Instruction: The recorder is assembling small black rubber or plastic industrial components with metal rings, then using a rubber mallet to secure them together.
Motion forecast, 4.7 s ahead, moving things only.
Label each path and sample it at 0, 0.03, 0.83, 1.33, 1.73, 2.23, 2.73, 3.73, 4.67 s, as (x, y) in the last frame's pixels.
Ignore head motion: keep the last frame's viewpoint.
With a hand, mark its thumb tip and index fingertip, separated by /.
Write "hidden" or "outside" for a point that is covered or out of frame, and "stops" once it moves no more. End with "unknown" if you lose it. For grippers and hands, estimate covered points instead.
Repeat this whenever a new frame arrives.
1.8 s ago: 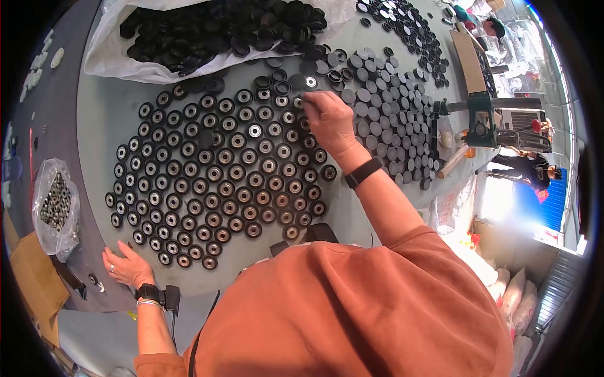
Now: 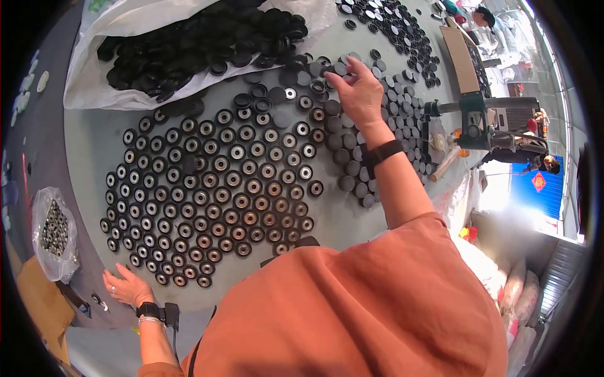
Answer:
black round plastic cap: (336, 71) (336, 71) (311, 65) hidden hidden hidden hidden hidden hidden
right hand: (327, 81)/(333, 72) (319, 83)/(326, 71) (317, 68)/(309, 73) (285, 93)/(300, 91) (326, 64)/(331, 56) (317, 103)/(318, 93) (313, 104)/(312, 94) (333, 70)/(336, 67) (302, 69)/(303, 64)

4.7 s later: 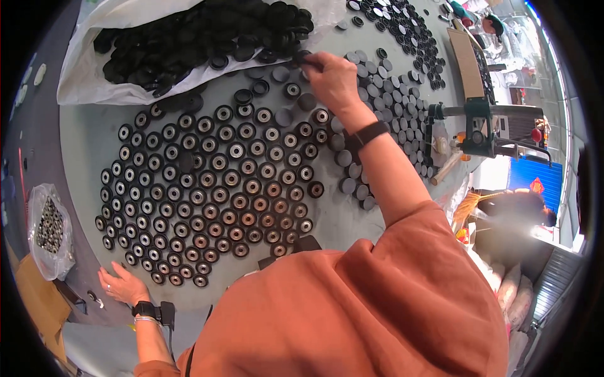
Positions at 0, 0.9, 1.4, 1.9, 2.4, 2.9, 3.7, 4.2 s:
black round plastic cap: hidden (294, 85) (277, 98) (268, 111) (268, 111) (268, 111) (268, 111) hidden
black round plastic cap: hidden hidden hidden hidden hidden (341, 92) (327, 100) (329, 225)
left hand: (112, 263)/(101, 268) (113, 264)/(100, 268) (111, 260)/(99, 266) (110, 260)/(99, 265) (111, 259)/(99, 265) (111, 259)/(100, 265) (111, 257)/(99, 262) (99, 243)/(88, 249)
right hand: (306, 66)/(307, 60) (296, 99)/(293, 92) (279, 119)/(280, 113) (326, 94)/(334, 88) (322, 107)/(321, 98) (336, 100)/(346, 85) (324, 106)/(334, 91) (324, 233)/(333, 222)

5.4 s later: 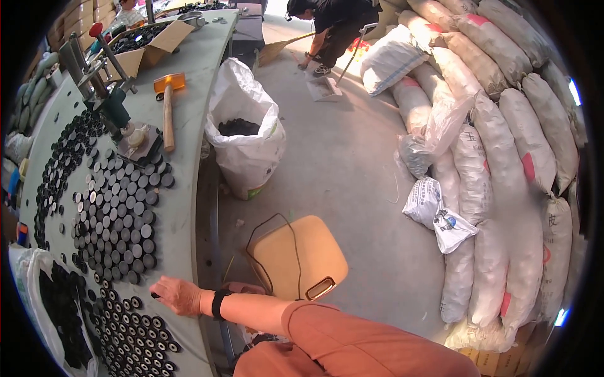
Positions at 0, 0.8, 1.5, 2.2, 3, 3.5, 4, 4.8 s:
black round plastic cap: (156, 294) hidden hidden hidden hidden (153, 296) (103, 272) (109, 280)
left hand: (173, 370)/(174, 376) outside outside outside outside stops
right hand: (161, 301)/(155, 292) (167, 300)/(156, 293) (161, 301)/(153, 294) (158, 302)/(153, 296) (173, 312)/(159, 305) (151, 297)/(151, 294) (105, 274)/(102, 266) (118, 279)/(110, 281)

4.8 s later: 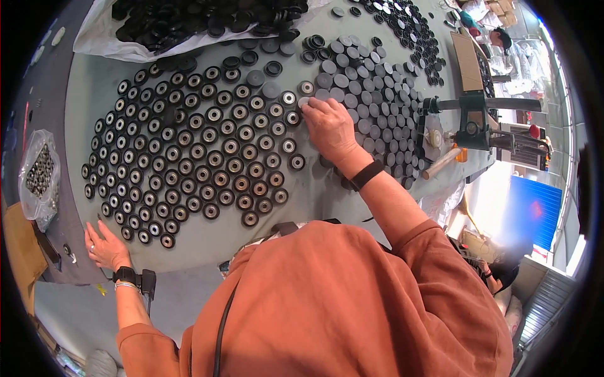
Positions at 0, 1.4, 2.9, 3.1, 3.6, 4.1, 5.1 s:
black round plastic cap: hidden hidden (285, 49) (288, 51) (295, 74) (289, 99) (289, 99)
right hand: (309, 120)/(304, 107) (318, 119)/(314, 111) (296, 60)/(293, 57) (300, 63)/(297, 60) (291, 77)/(293, 68) (293, 95)/(291, 90) (290, 96)/(306, 89)

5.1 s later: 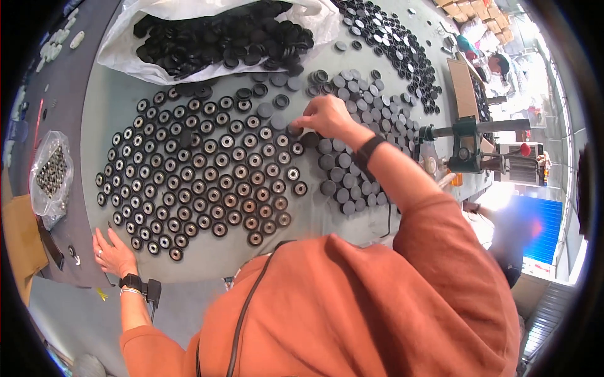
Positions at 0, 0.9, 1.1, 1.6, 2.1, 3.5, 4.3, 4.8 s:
right hand: (296, 127)/(311, 120) (280, 111)/(279, 95) (279, 102)/(268, 91) (296, 105)/(291, 99) (243, 46)/(246, 43) (272, 143)/(264, 140) (308, 148)/(312, 142) (301, 156)/(300, 146)

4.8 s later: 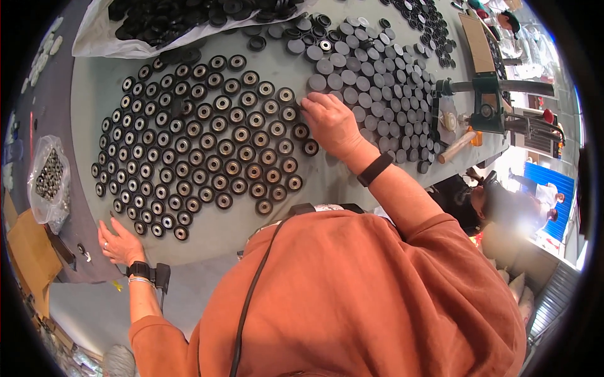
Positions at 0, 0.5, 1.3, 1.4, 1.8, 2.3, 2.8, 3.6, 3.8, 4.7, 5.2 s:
black round plastic cap: hidden hidden hidden hidden hidden (253, 52) (239, 64) (240, 66) (239, 65) hidden hidden
black round plastic cap: (176, 106) (176, 106) (176, 106) (176, 106) (176, 106) (176, 106) (176, 106) (176, 106) (176, 106) (186, 98) (250, 80)
right hand: (308, 113)/(305, 102) (309, 126)/(305, 110) (263, 52)/(267, 44) (261, 52)/(265, 44) (191, 60)/(207, 50) (256, 57)/(258, 48) (253, 74)/(241, 65) (256, 76)/(242, 67) (252, 77)/(242, 69) (195, 82)/(192, 90) (262, 81)/(258, 70)

